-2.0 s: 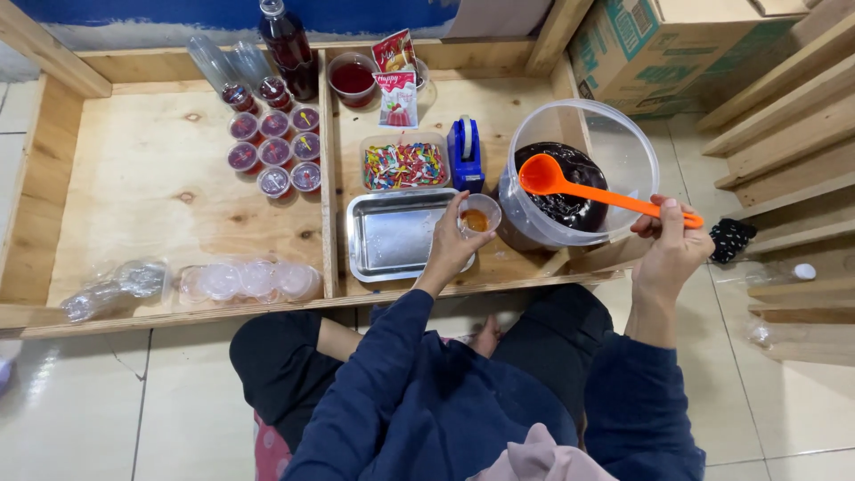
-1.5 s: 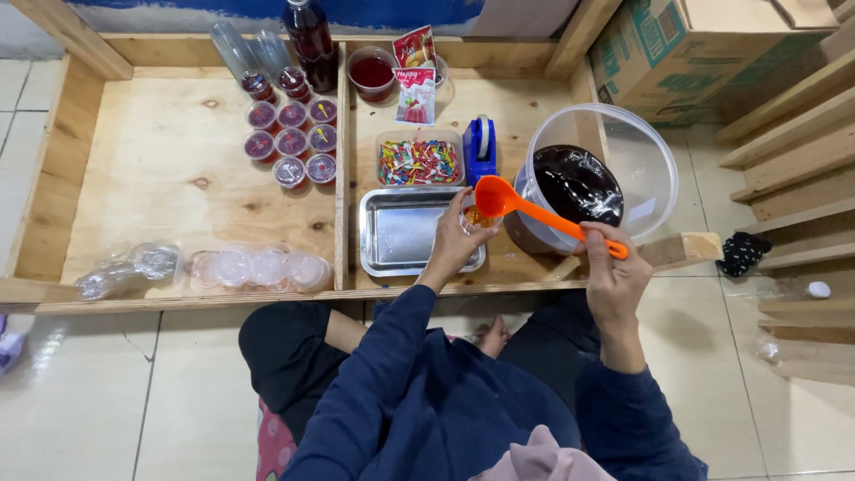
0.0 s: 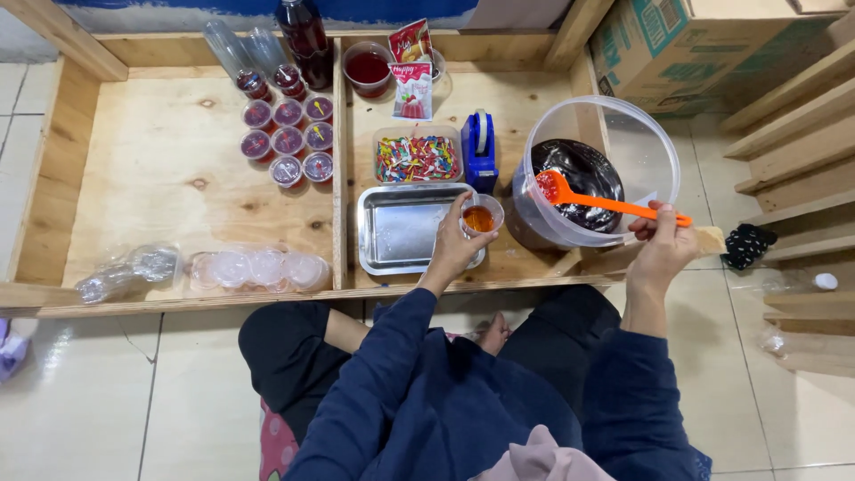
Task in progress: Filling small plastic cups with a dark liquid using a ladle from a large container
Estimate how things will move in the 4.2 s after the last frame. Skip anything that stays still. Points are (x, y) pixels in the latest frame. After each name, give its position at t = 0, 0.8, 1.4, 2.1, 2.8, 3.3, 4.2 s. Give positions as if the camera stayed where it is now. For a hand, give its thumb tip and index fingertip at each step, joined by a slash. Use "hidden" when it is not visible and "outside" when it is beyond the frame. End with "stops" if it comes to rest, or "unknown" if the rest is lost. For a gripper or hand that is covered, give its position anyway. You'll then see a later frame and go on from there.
orange plastic ladle: (601, 203) (540, 208) (516, 217) (601, 192) (598, 205) (608, 201) (507, 213)
small clear plastic cup: (480, 216) (469, 216) (466, 215) (477, 213) (476, 218) (483, 218) (450, 216)
left hand: (498, 235)/(471, 189) (491, 231)/(463, 187) (488, 232)/(460, 188) (498, 232)/(469, 186) (497, 236)/(468, 191) (499, 236)/(475, 195) (474, 233)/(442, 191)
right hand: (668, 206)/(653, 202) (608, 208)/(593, 205) (563, 253)/(556, 241) (665, 228)/(653, 219) (660, 204)/(646, 202) (694, 210)/(673, 208) (561, 239)/(552, 233)

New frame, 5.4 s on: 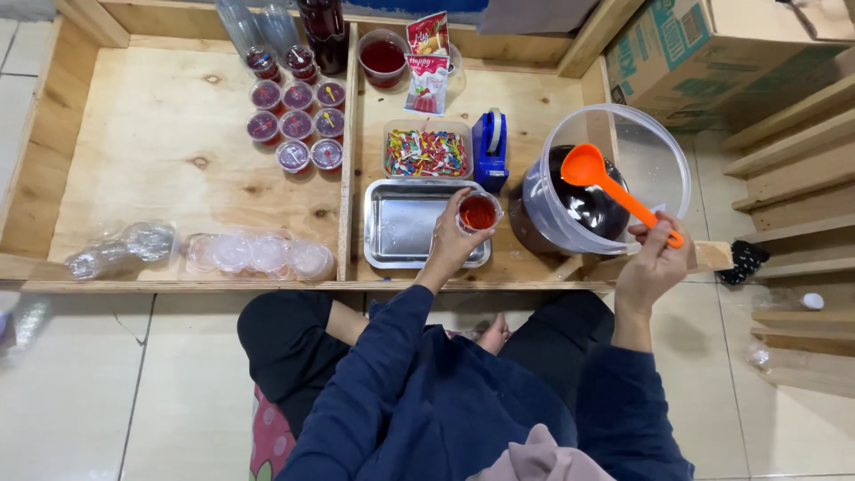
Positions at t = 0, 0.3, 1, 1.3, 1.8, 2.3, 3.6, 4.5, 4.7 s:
orange plastic ladle: (619, 194) (594, 211) (596, 207) (519, 221) (483, 239) (495, 230) (472, 235) stops
small clear plastic cup: (477, 212) (476, 215) (475, 214) (459, 216) (439, 220) (437, 227) stops
left hand: (493, 232)/(469, 189) (492, 235)/(469, 193) (490, 234)/(468, 193) (479, 234)/(452, 192) (460, 237)/(431, 196) (454, 246)/(427, 208) (445, 251)/(430, 219) (384, 247)/(383, 216) (321, 253)/(310, 228)
right hand: (668, 223)/(659, 213) (626, 214)/(619, 209) (674, 229)/(655, 223) (569, 250)/(563, 244) (521, 296)/(515, 285) (524, 282)/(518, 270) (471, 262)/(468, 249) (393, 245)/(387, 237) (337, 249)/(326, 241)

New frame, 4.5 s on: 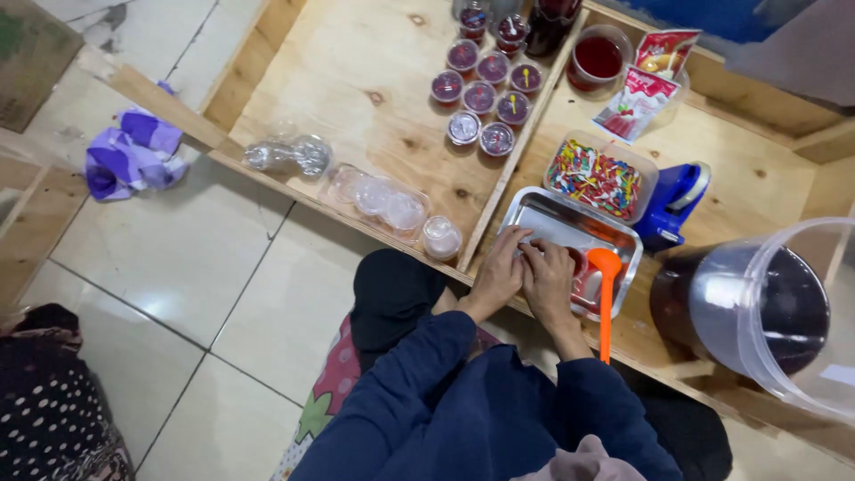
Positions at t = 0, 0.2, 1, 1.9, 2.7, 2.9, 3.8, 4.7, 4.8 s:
clear round plastic lid: hidden hidden hidden (477, 201) (569, 269) (562, 262) (561, 260) stops
left hand: (517, 258)/(533, 229) (459, 239)/(462, 213) (392, 222)/(384, 222) (465, 212)/(458, 210) (557, 273)/(546, 274) (551, 258)/(538, 261) (549, 256)/(563, 238) (540, 274)/(555, 243) (540, 270)/(556, 244)
right hand: (523, 259)/(522, 249) (473, 240)/(468, 228) (416, 208)/(421, 207) (517, 212)/(514, 202) (578, 289)/(592, 279) (570, 277)/(580, 264) (569, 276)/(577, 262) (549, 279)/(560, 247) (546, 279)/(558, 246)

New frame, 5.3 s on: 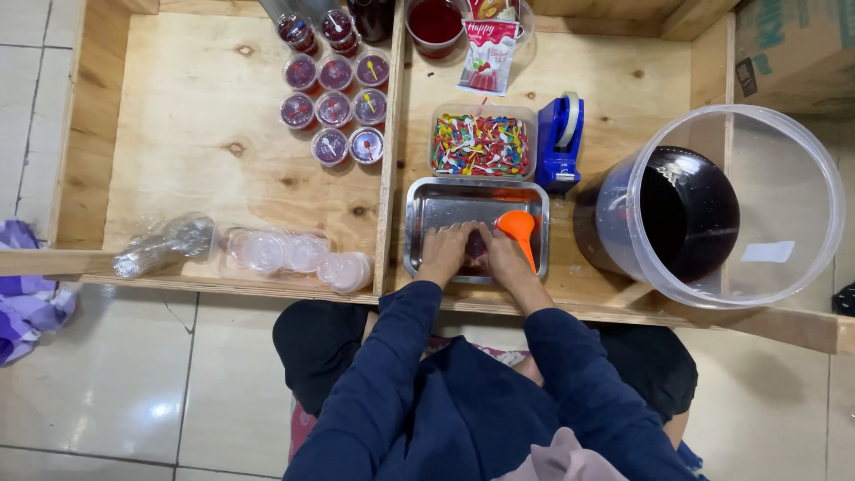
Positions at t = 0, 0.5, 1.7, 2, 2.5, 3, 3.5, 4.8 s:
small clear plastic cup: (476, 244) (471, 248) (471, 253) (473, 253) (473, 256) (469, 251) (469, 257) (468, 260)
left hand: (472, 262)/(473, 225) (464, 251)/(463, 228) (461, 245)/(465, 231) (459, 245)/(467, 231) stops

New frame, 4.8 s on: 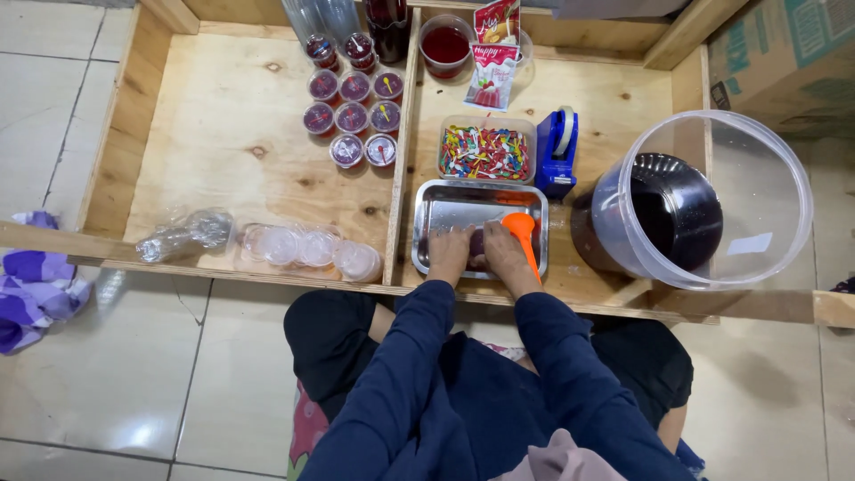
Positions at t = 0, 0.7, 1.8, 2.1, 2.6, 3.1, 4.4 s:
left hand: (462, 238)/(473, 229) (464, 237)/(466, 236) (462, 243)/(468, 228) (465, 238)/(467, 237) (464, 234)/(468, 234) (462, 245)/(467, 230) (471, 257)/(465, 232)

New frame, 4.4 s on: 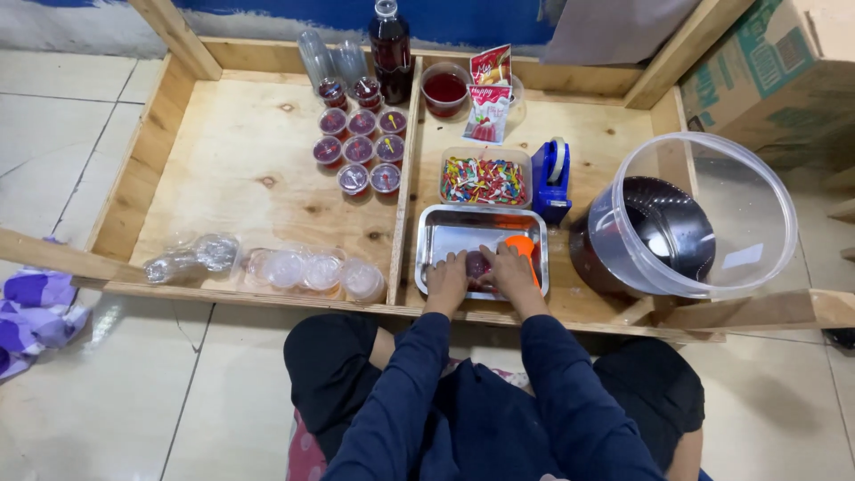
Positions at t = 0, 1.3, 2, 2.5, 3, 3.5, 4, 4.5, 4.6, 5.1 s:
left hand: (470, 278)/(463, 254) (470, 184)/(471, 186) (470, 196)/(471, 189) (466, 253)/(472, 244) (466, 284)/(474, 271) (465, 285)/(472, 271) (463, 285)/(468, 266) (519, 230)/(530, 216) (527, 223)/(541, 209) (532, 219)/(544, 204)
right hand: (477, 281)/(479, 247) (492, 192)/(491, 195) (498, 191)/(494, 185) (486, 247)/(478, 246) (475, 269)/(470, 254) (478, 265)/(468, 252) (484, 258)/(478, 246) (561, 201)/(560, 190) (562, 198)/(563, 191) (555, 196)/(557, 200)

